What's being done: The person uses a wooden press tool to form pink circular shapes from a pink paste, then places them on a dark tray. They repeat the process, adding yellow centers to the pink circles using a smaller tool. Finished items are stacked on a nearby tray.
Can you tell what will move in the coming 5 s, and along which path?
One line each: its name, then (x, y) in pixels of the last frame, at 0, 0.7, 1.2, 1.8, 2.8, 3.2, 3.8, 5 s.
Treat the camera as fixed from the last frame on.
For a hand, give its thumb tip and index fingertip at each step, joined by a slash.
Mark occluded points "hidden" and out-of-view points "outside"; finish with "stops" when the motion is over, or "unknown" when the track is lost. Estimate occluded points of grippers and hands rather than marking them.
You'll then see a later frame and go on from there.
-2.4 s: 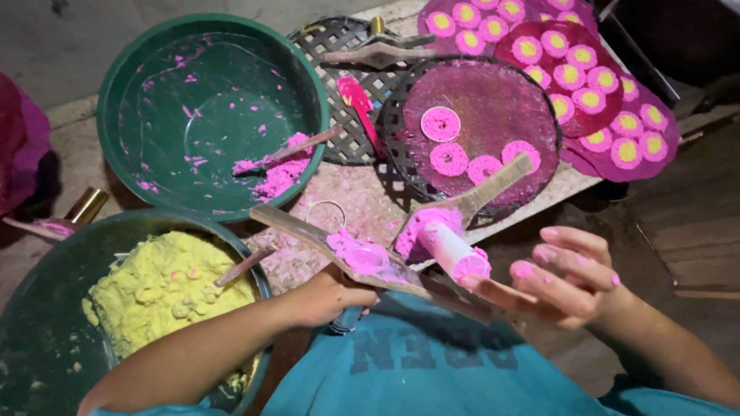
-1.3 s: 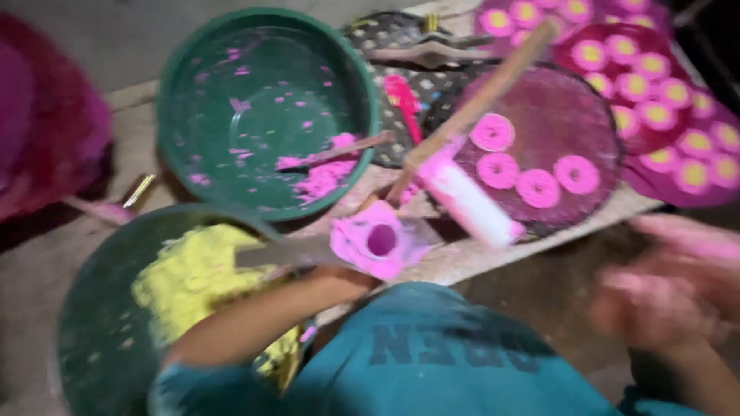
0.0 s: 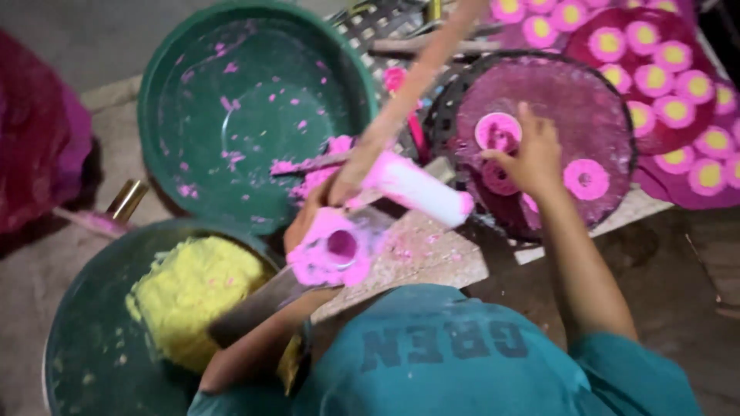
wooden press with white plunger: (347, 208) (270, 220) (259, 225) (258, 219) (257, 207) (200, 212) (244, 203) (350, 211)
red-pink plastic spatula: (407, 106) (407, 106) (407, 106) (407, 106) (407, 106) (407, 106) (416, 107) (438, 355)
thin metal ring mold: (498, 133) (562, 106) (547, 101) stops
pink paste disc: (498, 135) (498, 135) (528, 127) (563, 83) (582, 94) (503, 46) hidden hidden
left hand: (357, 236)/(354, 200) (316, 224)/(302, 191) (310, 224)/(294, 193) (295, 224)/(277, 195) (288, 227)/(268, 203) (251, 233)/(223, 213) (264, 203)/(241, 187) (321, 218)/(298, 187)
right hand: (485, 155)/(525, 101) (521, 123)/(568, 76) (519, 134)/(522, 120) (542, 95)/(555, 77) (577, 90)/(578, 75) (519, 88)/(548, 47) (409, 123)/(421, 114) (408, 363)/(394, 324)

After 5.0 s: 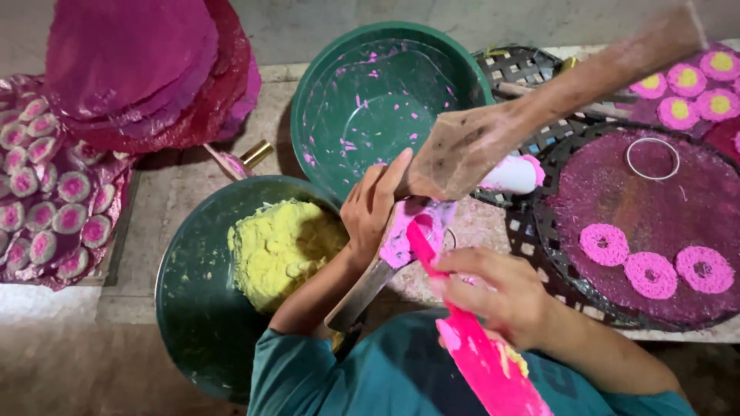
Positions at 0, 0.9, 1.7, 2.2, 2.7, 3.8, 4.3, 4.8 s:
wooden press with white plunger: (434, 185) (438, 190) (419, 187) (432, 198) (407, 197) (391, 184) (414, 180) (441, 195)
red-pink plastic spatula: (472, 335) (488, 286) (531, 337) (477, 295) (571, 338) (548, 363) (473, 321) (452, 315)
left hand: (406, 186)/(400, 151) (412, 188)/(406, 154) (405, 194)/(392, 159) (415, 201)/(411, 164) (384, 199)/(380, 153) (402, 189)/(366, 148) (410, 182)/(405, 156) (418, 199)/(418, 162)
right hand: (444, 326)/(444, 283) (436, 240)/(434, 236) (515, 339)/(499, 301) (437, 267)/(421, 249) (594, 364)/(568, 333) (594, 396)/(552, 349) (462, 329)/(442, 292) (432, 277)/(414, 254)

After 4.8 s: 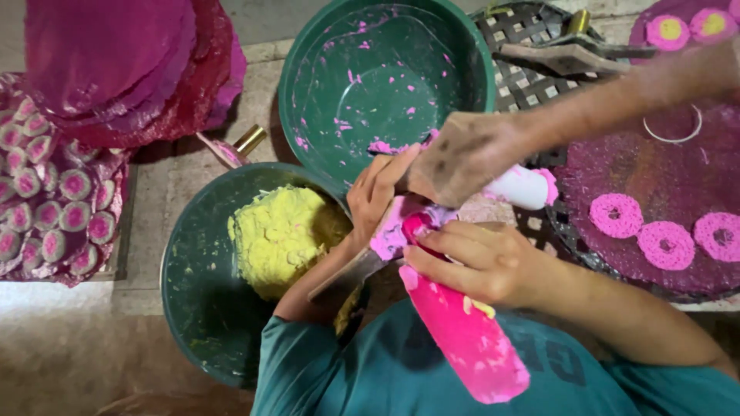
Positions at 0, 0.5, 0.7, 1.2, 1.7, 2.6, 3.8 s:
wooden press with white plunger: (437, 185) (420, 190) (395, 187) (394, 186) (418, 193) (400, 201) (427, 198)
red-pink plastic spatula: (457, 312) (524, 340) (578, 346) (572, 335) (538, 341) (560, 334) (491, 334)
left hand: (413, 190)/(408, 152) (403, 186)/(389, 151) (368, 192)/(361, 141) (389, 186)/(362, 148) (407, 191)/(390, 157) (380, 182)/(364, 158) (403, 197)/(391, 159)
right hand: (433, 274)/(411, 253) (521, 336)/(484, 310) (609, 401)/(597, 380) (603, 372)/(589, 352) (508, 335)/(482, 292) (583, 375)/(568, 340) (445, 310)/(425, 278)

